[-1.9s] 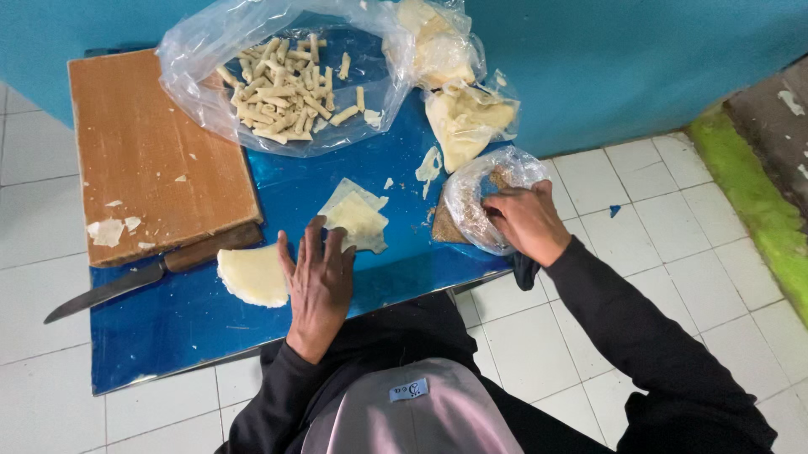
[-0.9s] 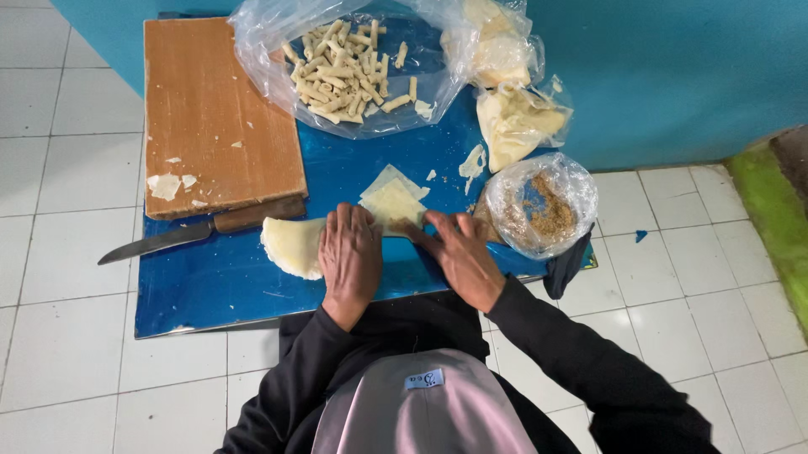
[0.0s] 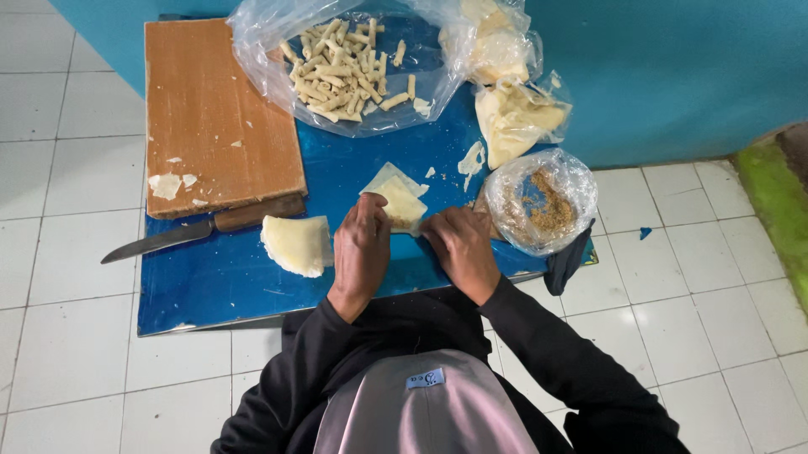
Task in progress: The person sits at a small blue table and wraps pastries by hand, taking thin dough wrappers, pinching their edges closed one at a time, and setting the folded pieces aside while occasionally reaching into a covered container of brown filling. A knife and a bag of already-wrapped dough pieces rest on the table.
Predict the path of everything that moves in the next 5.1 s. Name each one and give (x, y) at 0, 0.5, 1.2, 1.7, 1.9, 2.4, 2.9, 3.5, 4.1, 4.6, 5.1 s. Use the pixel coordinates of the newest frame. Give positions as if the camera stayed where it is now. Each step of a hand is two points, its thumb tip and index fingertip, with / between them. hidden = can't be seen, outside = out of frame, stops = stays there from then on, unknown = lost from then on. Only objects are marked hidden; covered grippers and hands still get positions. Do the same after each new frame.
left hand: (383, 214)/(380, 203) (391, 226)/(390, 211) (390, 224)/(394, 210) (389, 223)/(393, 217) (390, 210)/(391, 210) (395, 213)/(391, 213) (393, 213)/(391, 209) (392, 243)/(395, 219) (398, 247)/(399, 219) (384, 224)/(366, 215) (377, 217)/(370, 213)
right hand: (427, 233)/(426, 229) (438, 244)/(428, 234) (410, 242)/(410, 217) (409, 214)/(408, 209) (407, 215)/(406, 210) (401, 215)/(404, 209) (403, 212)/(404, 206) (415, 219)/(398, 189) (412, 185)/(396, 155) (554, 185)/(543, 193) (528, 213)/(524, 210)

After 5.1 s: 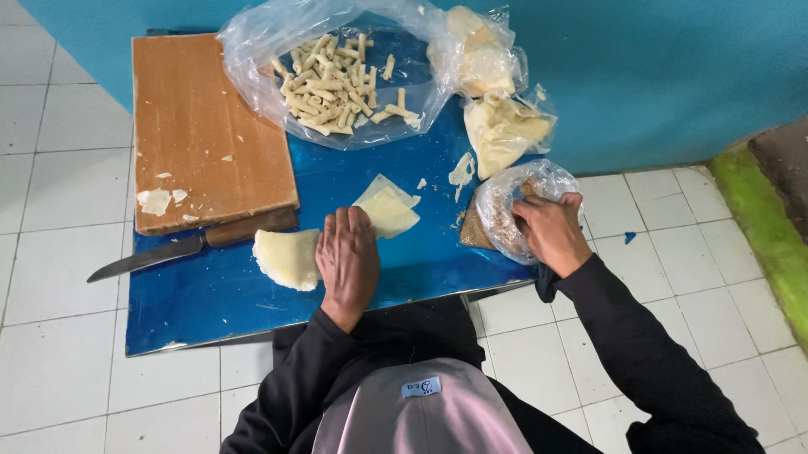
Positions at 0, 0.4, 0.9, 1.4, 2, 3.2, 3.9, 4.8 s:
thin dough wrapper: (388, 211) (388, 211) (387, 208) (392, 210) (394, 208) (392, 202) (391, 201) (386, 193)
left hand: (369, 228)/(362, 224) (369, 227)/(363, 225) (378, 230)/(371, 215) (377, 228)/(373, 212) (386, 226)/(378, 210) (390, 220)/(387, 215) (383, 209)/(379, 209) (374, 244)/(385, 217)
right hand: (519, 221)/(515, 218) (479, 199)/(476, 196) (402, 225)/(389, 217) (429, 241)/(416, 224) (411, 218)/(412, 211) (397, 220)/(398, 213) (397, 216)/(398, 205) (417, 194)/(386, 168)

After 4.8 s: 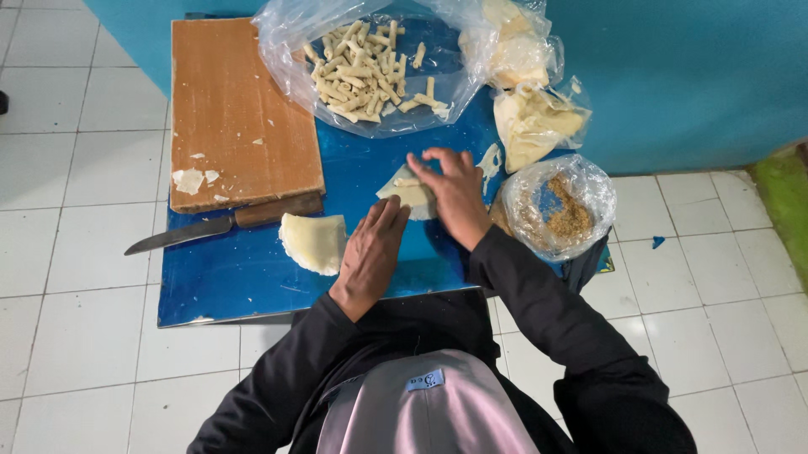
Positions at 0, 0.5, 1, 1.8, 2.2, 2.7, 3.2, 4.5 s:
left hand: (394, 233)/(406, 206) (395, 241)/(408, 210) (399, 245)/(411, 210) (403, 201)/(397, 182) (398, 229)/(411, 197) (404, 239)/(408, 204) (407, 240)/(416, 210) (396, 204)/(388, 190)
right hand: (439, 185)/(409, 158) (432, 109)/(429, 88) (439, 92)/(443, 92) (426, 206)/(437, 204) (417, 216)/(422, 201) (554, 196)/(541, 191) (533, 220)/(528, 211) (452, 229)/(419, 206)

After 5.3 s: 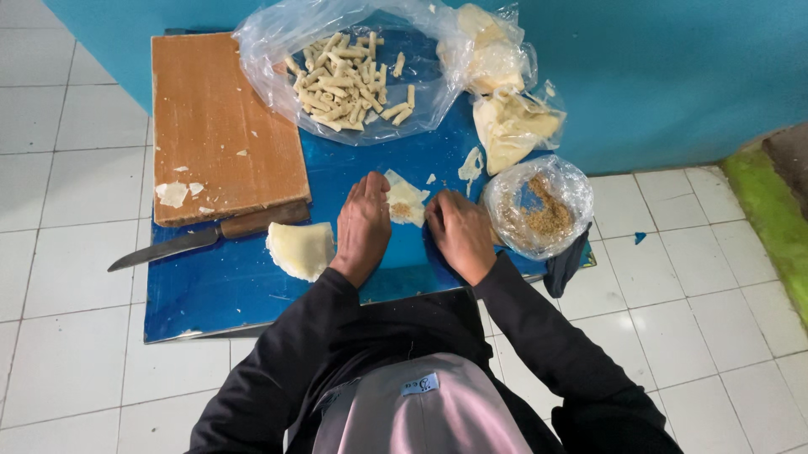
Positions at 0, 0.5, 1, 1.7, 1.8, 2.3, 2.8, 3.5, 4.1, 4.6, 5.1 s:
left hand: (380, 197)/(382, 189) (387, 206)/(392, 188) (376, 207)/(377, 184) (376, 209)/(375, 181) (377, 208)/(374, 180) (397, 223)/(396, 189) (395, 230)/(412, 208) (396, 222)/(398, 205) (397, 198)/(395, 193) (389, 195)/(397, 196) (380, 194)/(390, 179)
right hand: (428, 210)/(435, 208) (420, 213)/(418, 205) (412, 214)/(399, 196) (396, 203)/(400, 198) (392, 199)/(399, 197) (436, 205)/(432, 197) (417, 210)/(418, 204) (412, 202)/(413, 200) (407, 207)/(408, 201) (410, 209)/(409, 201) (424, 216)/(421, 205)

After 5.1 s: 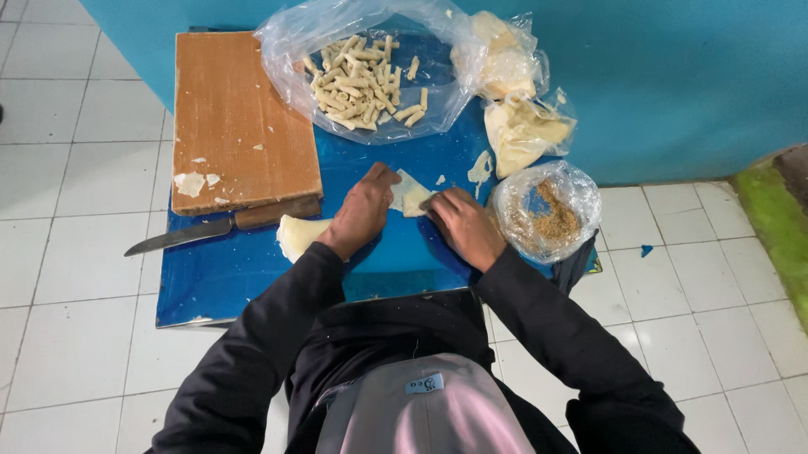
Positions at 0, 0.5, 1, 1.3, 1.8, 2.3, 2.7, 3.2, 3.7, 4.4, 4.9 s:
thin dough wrapper: (415, 202) (417, 230) (420, 232) (417, 232) (420, 228) (414, 211) (415, 205) hidden hidden hidden hidden
thin dough wrapper: (403, 188) (403, 188) (403, 188) (403, 188) (403, 188) (403, 188) (403, 188) (412, 190) (397, 233) (392, 227) (402, 232)
left hand: (389, 194)/(399, 179) (407, 244)/(411, 238) (414, 234)/(411, 234) (414, 245)/(417, 235) (415, 232)/(415, 227) (387, 209)/(383, 197) (387, 203)/(378, 194) (393, 181)/(393, 176) (374, 229)/(366, 204) stops
right hand: (431, 217)/(428, 206) (429, 240)/(428, 232) (425, 242)/(428, 233) (426, 234)/(429, 228) (432, 232)/(430, 222) (441, 223)/(420, 204) (429, 213)/(415, 193) (562, 167)/(553, 169) (532, 218)/(530, 217) (396, 235)/(394, 233) (450, 256)/(428, 237)

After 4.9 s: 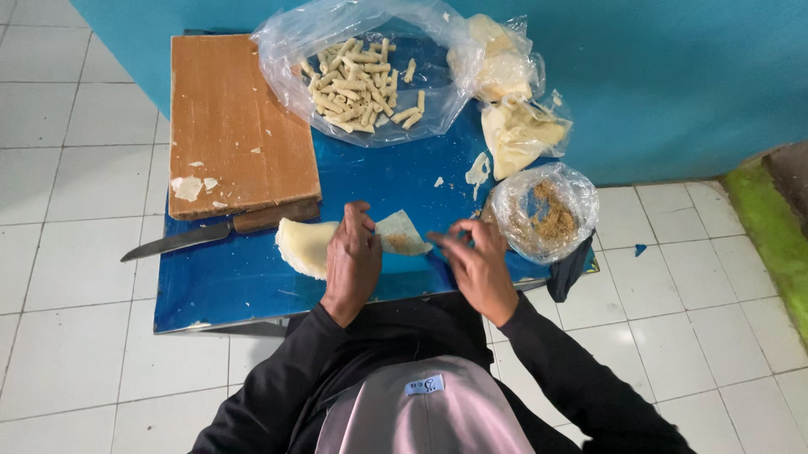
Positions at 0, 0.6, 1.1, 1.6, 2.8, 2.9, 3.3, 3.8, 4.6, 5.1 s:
thin dough wrapper: (400, 235) (399, 232) (400, 230) (402, 228) (402, 221) (403, 221) (401, 212) (396, 201) hidden hidden
stack of dough wrappers: (304, 246) (304, 246) (304, 246) (304, 246) (304, 246) (304, 246) (304, 246) (304, 246) (325, 245) (335, 235)
left hand: (371, 235)/(365, 207) (385, 236)/(382, 204) (394, 261)/(397, 235) (395, 230)/(395, 228) (395, 231)/(395, 215) (396, 226)/(399, 214) (396, 220)/(393, 206) (353, 211)/(348, 201) (316, 238)/(299, 231) (326, 230)/(312, 213)
right hand: (448, 257)/(427, 239) (416, 245)/(412, 236) (413, 243)/(415, 240) (409, 241)/(407, 234) (411, 228)/(413, 222) (414, 226)/(411, 216) (419, 228)/(403, 210) (411, 212)/(398, 200) (336, 259)/(336, 235) (416, 172)/(412, 169)

